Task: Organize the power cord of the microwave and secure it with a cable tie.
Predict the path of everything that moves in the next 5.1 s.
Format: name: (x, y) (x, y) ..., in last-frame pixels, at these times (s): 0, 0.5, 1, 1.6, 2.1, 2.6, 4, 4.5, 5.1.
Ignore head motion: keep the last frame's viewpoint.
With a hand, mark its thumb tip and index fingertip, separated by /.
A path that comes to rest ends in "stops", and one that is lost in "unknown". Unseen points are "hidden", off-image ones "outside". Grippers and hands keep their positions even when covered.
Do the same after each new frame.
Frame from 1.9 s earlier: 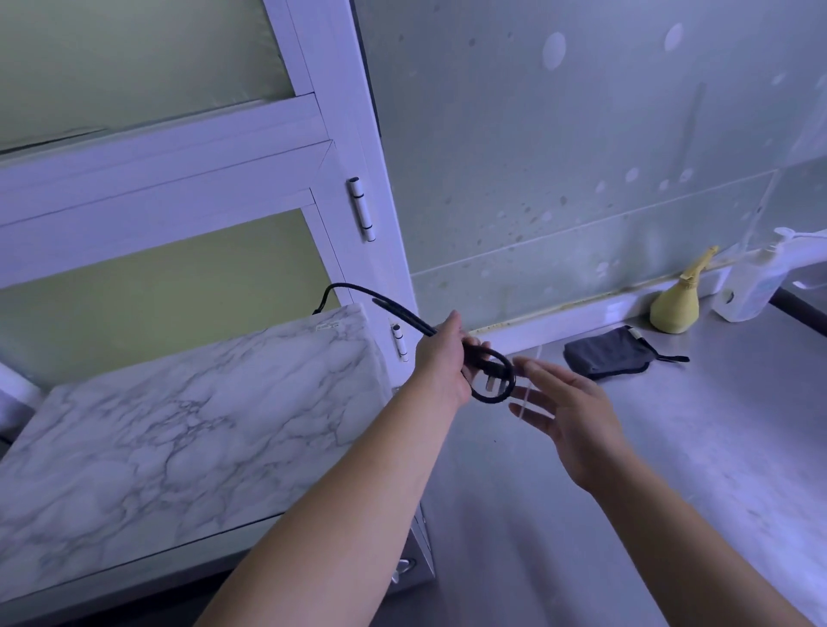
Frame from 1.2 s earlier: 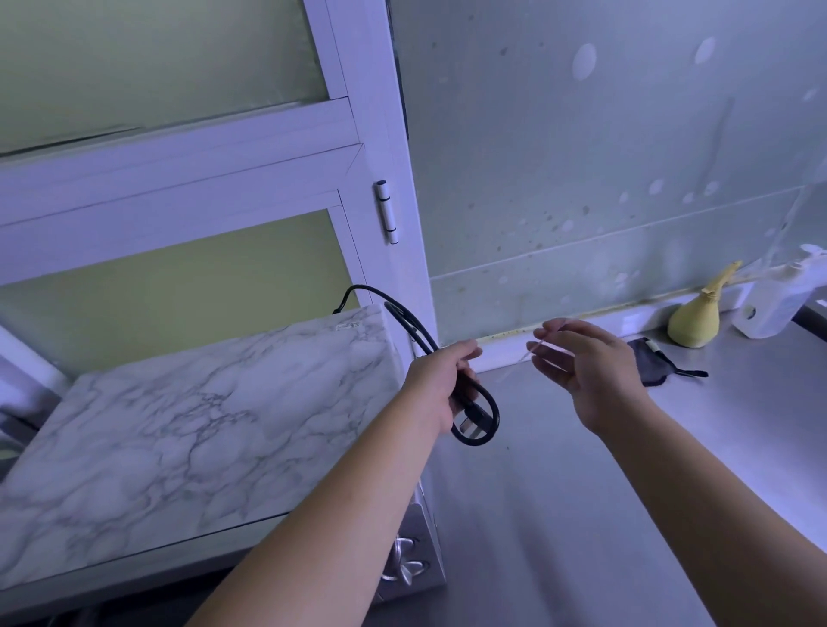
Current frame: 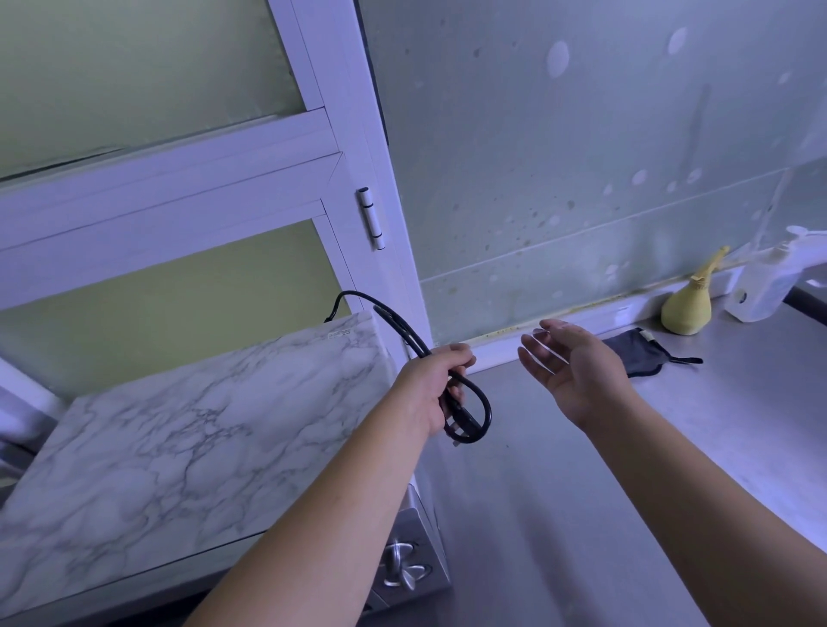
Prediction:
black power cord: (433, 362) (439, 357) (448, 356) (446, 351) (443, 344) (447, 339) (446, 346) (450, 335) (445, 332)
white cable tie: (541, 336) hidden hidden (466, 331) (468, 332) (471, 327) (449, 312) (445, 317) (419, 318)
left hand: (470, 355)/(469, 357) (467, 356)/(468, 355) (475, 360)/(449, 330) (467, 356)/(465, 323) (467, 361)/(463, 337) (476, 356)/(423, 316) (448, 308)/(459, 302) (417, 301)/(433, 310) (405, 307)/(421, 314)
right hand: (548, 334)/(537, 327) (545, 331)/(540, 323) (513, 341)/(504, 335) (453, 349)/(450, 352) (442, 354)/(453, 347) (444, 352)/(457, 339) (439, 339)/(431, 311) (448, 336)/(450, 290) (427, 319)/(411, 323)

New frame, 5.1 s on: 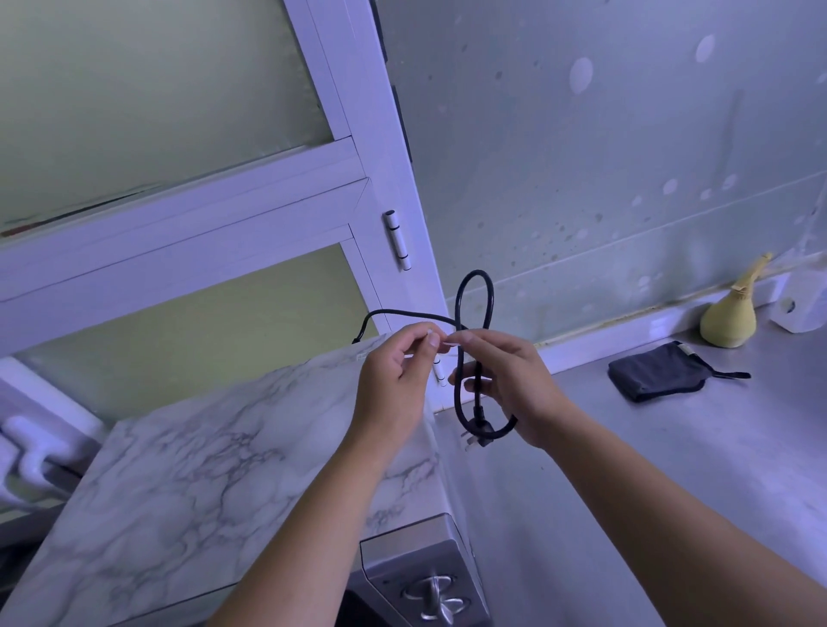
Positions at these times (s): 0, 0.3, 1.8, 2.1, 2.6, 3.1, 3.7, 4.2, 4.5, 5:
black power cord: (474, 356) (471, 358) (479, 356) (478, 355) (477, 355) (474, 357) (476, 359) (483, 356) (490, 353) (493, 351)
white cable tie: (447, 343) (445, 348) (447, 356) (446, 354) (445, 354) (444, 358) (446, 351) (460, 333) (493, 332) (504, 322)
left hand: (433, 332)/(450, 338) (432, 342)/(451, 345) (437, 356)/(427, 342) (435, 360)/(431, 351) (431, 362)/(433, 355) (436, 365)/(443, 360) (430, 355)/(429, 346) (423, 354)/(426, 344) (398, 346)/(397, 343) (394, 350)/(390, 352)
right hand: (455, 343)/(439, 347) (448, 345)/(451, 357) (454, 347)/(457, 355) (453, 349)/(459, 358) (452, 350)/(459, 361) (446, 356)/(451, 364) (458, 350)/(459, 357) (466, 336)/(468, 348) (486, 324)/(485, 336) (498, 322)/(489, 323)

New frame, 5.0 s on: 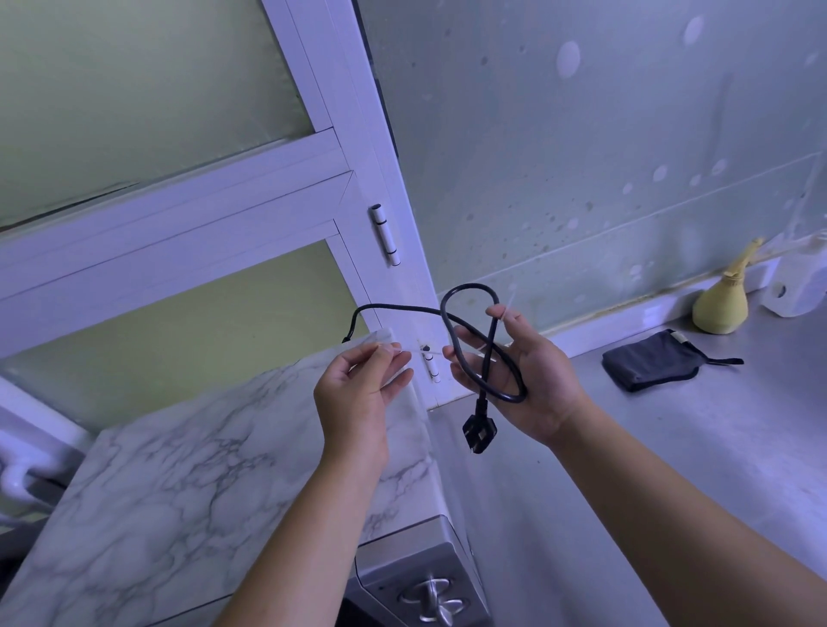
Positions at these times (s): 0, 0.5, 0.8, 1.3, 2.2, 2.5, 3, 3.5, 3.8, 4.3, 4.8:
black power cord: (488, 345) (492, 346) (491, 345) (490, 340) (467, 353) (463, 356) (462, 354) (456, 347) stops
white cable tie: (499, 315) (502, 321) (506, 317) (513, 311) (464, 326) (454, 332) (450, 328) (429, 331) (421, 337) stops
left hand: (386, 347)/(382, 350) (388, 358)/(385, 359) (397, 362)/(397, 362) (427, 337)/(420, 334) (446, 340)/(449, 325) (451, 336)/(457, 319) (443, 333)/(450, 328) (415, 341)/(416, 328) (413, 345)/(414, 334) stops
right hand: (493, 315)/(484, 316) (498, 314)/(482, 316) (488, 320)/(476, 330) (499, 311)/(494, 270) (460, 340)/(429, 342) (458, 340)/(420, 339) (448, 333)/(460, 352) (434, 329)/(448, 347) (428, 336)/(432, 350) stops

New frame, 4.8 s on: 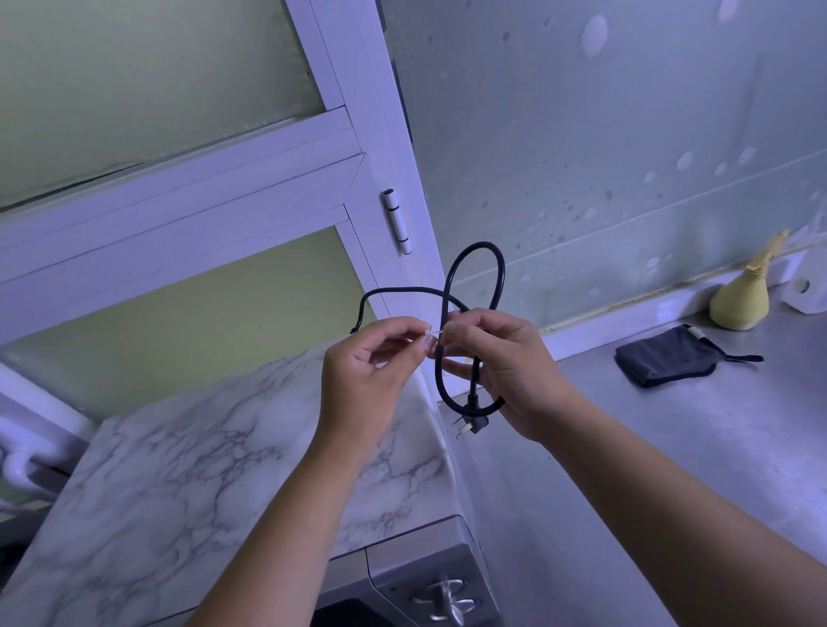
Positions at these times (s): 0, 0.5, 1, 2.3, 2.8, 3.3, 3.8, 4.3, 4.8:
white cable tie: (435, 334) (437, 338) (443, 339) (442, 344) (439, 340) (438, 340) (445, 339) (435, 338) (430, 354)
left hand: (425, 340)/(428, 326) (430, 340)/(432, 331) (434, 339)/(439, 330) (440, 353)/(441, 343) (434, 346)/(435, 334) (437, 347)/(439, 334) (447, 346)/(446, 338) (432, 339)/(442, 330) (434, 343)/(436, 348)
right hand: (444, 330)/(449, 345) (445, 337)/(442, 348) (451, 338)/(449, 348) (445, 348)/(448, 353) (445, 342)/(447, 349) (442, 341)/(443, 351) (461, 336)/(458, 346) (441, 337)/(447, 347) (432, 353)/(433, 343)

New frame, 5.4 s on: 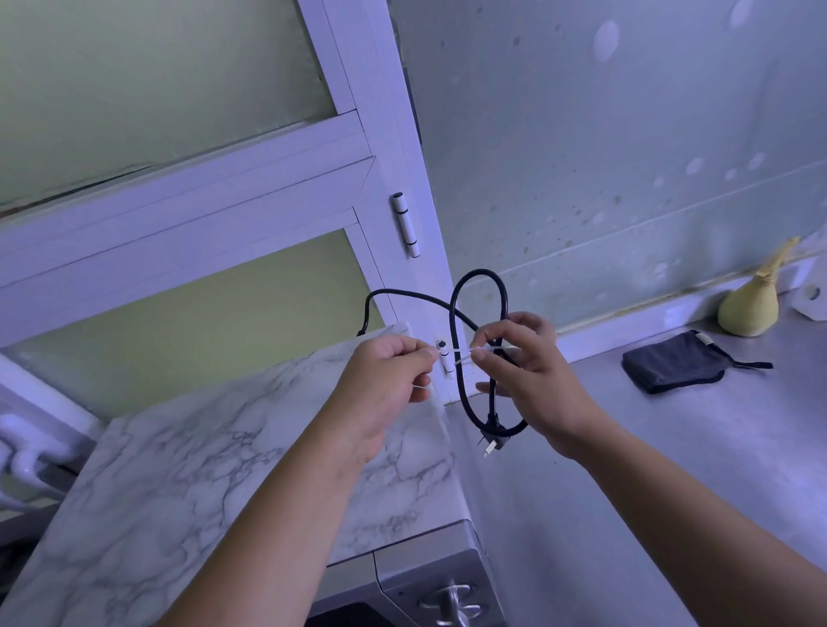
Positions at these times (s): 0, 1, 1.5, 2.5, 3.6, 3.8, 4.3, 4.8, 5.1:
black power cord: (492, 349) (496, 329) (503, 336) (517, 370) (466, 426) (460, 431) (478, 422) (482, 414) (482, 414)
white cable tie: (463, 354) (478, 340) (484, 346) (519, 367) (498, 426) (494, 431) (507, 431) (500, 421) (504, 423)
left hand: (432, 351)/(439, 361) (428, 365)/(438, 376) (436, 357)/(448, 365) (479, 399)/(478, 353) (516, 493)/(489, 463) (496, 490)/(472, 460) (513, 519)/(477, 464) (566, 534)/(559, 456) (538, 407)/(563, 399)
right hand: (472, 352)/(473, 354) (511, 332)/(501, 328) (521, 339)/(515, 337) (527, 369)/(533, 371) (470, 432)/(468, 431) (467, 436)/(464, 436) (487, 425)/(479, 430) (517, 425)/(509, 427) (517, 441)/(514, 445)

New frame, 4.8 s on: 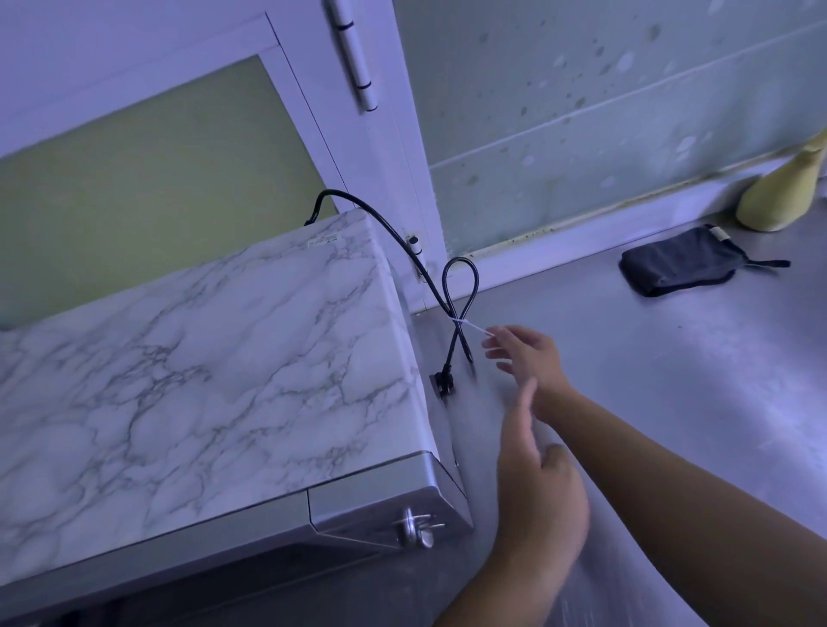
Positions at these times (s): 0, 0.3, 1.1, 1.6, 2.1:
black power cord: (457, 321) (457, 321) (467, 329) (440, 328) (450, 316)
white cable tie: (477, 328) (481, 330) (494, 334) (469, 341) (492, 330)
left hand: (545, 453)/(545, 369) (526, 311)/(560, 300) (475, 317)/(476, 325) (439, 296)/(450, 300) (433, 296)/(458, 303)
right hand: (496, 332)/(487, 335) (496, 350)/(492, 354) (514, 336)/(510, 347) (481, 353)/(478, 358) (536, 385)/(528, 389)

